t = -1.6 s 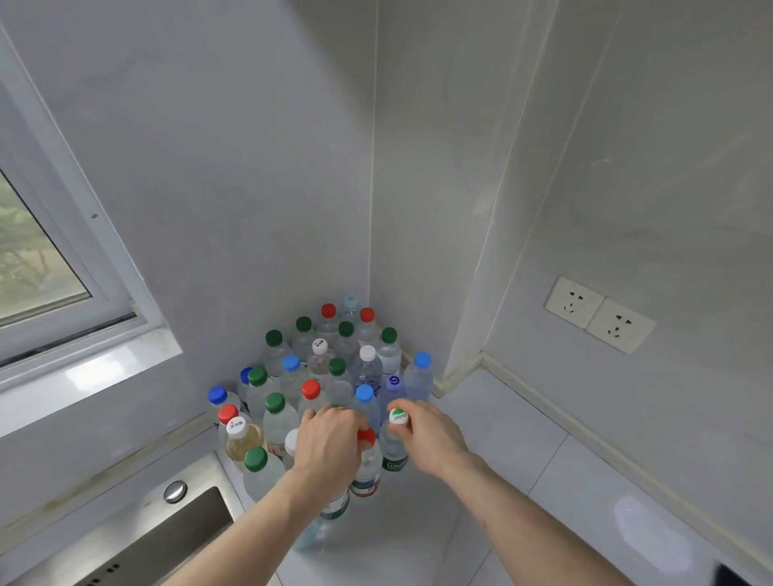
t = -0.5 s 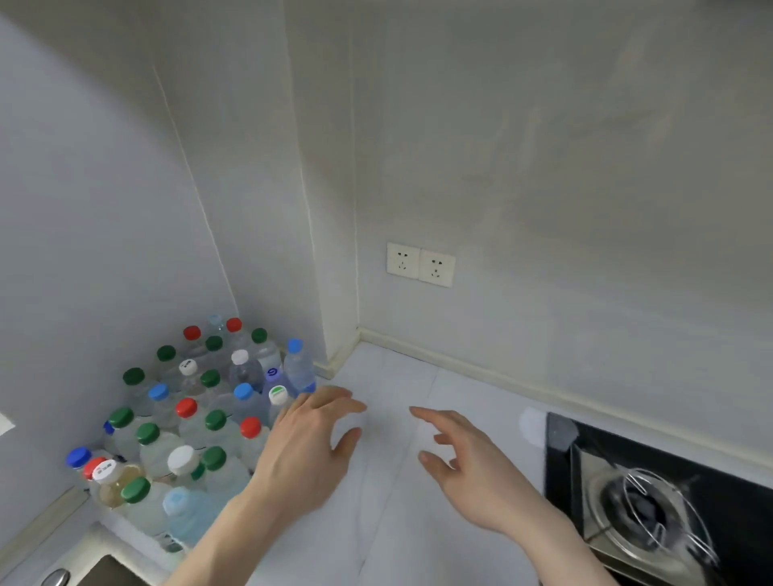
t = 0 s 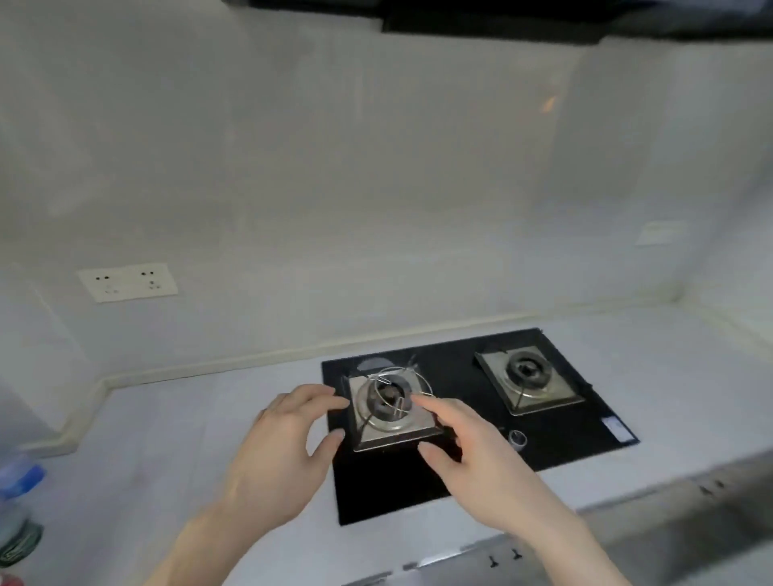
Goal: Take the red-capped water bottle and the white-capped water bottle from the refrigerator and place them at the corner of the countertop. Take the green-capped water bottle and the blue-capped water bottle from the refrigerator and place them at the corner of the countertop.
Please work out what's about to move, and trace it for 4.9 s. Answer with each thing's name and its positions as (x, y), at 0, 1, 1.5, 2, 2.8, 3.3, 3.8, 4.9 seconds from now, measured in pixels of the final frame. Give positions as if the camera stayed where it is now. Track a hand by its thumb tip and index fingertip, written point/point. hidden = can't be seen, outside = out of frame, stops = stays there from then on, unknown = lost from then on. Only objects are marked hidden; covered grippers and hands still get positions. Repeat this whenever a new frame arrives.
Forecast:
left hand: (343, 432)/(355, 403) outside outside outside outside outside outside outside
right hand: (429, 445)/(418, 395) outside outside outside outside outside outside outside

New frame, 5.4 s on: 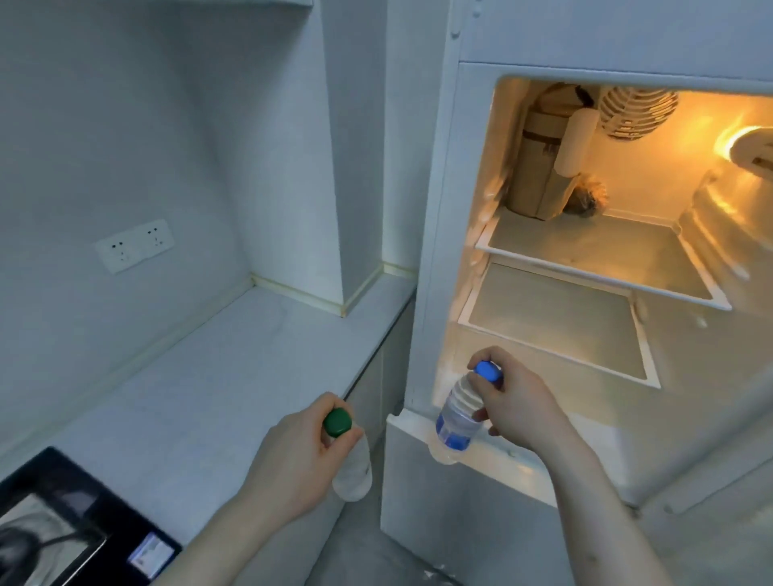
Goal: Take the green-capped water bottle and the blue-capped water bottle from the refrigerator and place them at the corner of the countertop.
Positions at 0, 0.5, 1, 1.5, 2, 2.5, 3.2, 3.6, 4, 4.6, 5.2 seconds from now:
green-capped water bottle: (350, 462) outside outside hidden hidden hidden hidden hidden hidden hidden hidden
blue-capped water bottle: (461, 414) (260, 519) outside hidden hidden hidden hidden hidden hidden hidden hidden
left hand: (352, 431)/(341, 432) outside outside unknown
right hand: (470, 379)/(466, 376) (242, 496)/(239, 492) outside unknown

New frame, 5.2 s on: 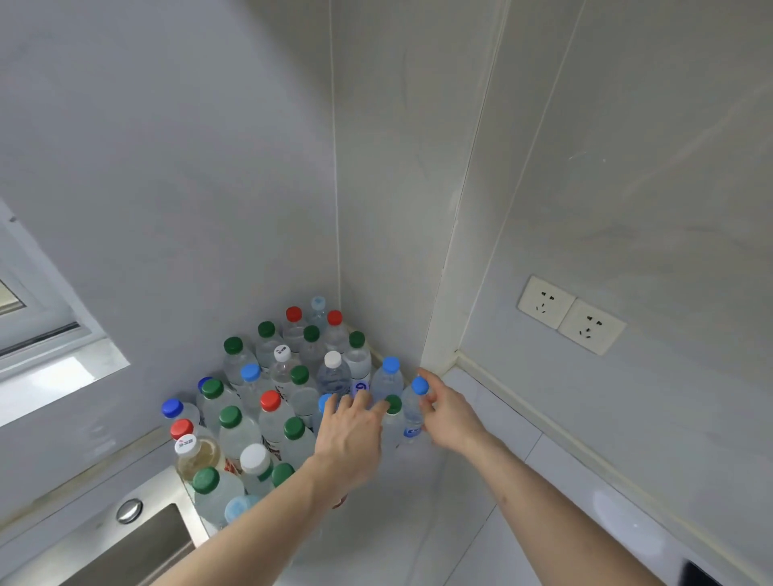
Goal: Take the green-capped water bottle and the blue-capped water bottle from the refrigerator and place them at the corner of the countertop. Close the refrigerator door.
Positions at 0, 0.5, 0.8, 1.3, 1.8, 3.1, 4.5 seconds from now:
left hand: (373, 424)/(386, 395) (379, 476)/(392, 443) (477, 583)/(501, 547) unknown
right hand: (422, 394)/(415, 371) (464, 486)/(460, 440) outside unknown

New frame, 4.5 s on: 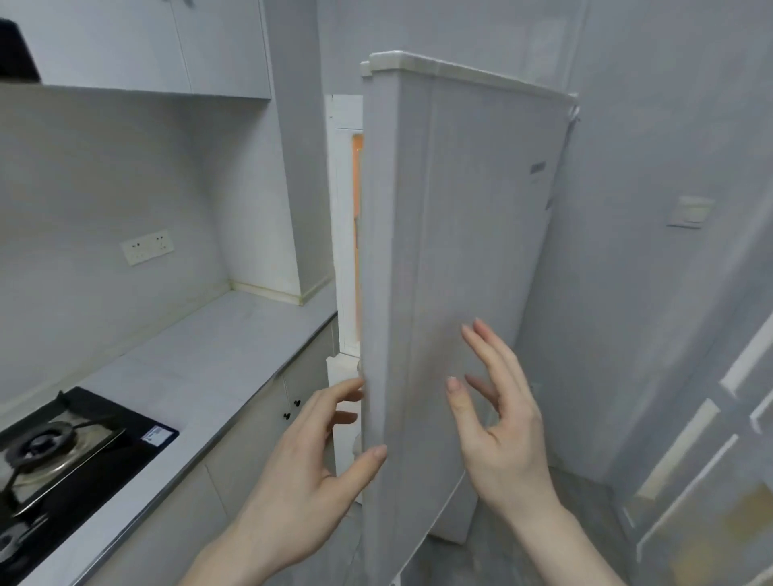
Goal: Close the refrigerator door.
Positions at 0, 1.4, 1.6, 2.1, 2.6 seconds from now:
white refrigerator door: (453, 296) (392, 211) (398, 210) (415, 211) (413, 207)
left hand: (382, 451)/(370, 388) (292, 244)/(295, 242) (299, 239)/(302, 236) (314, 237)/(315, 234) (319, 238)/(308, 229)
right hand: (458, 383)/(468, 331) (396, 267)/(409, 223) stops

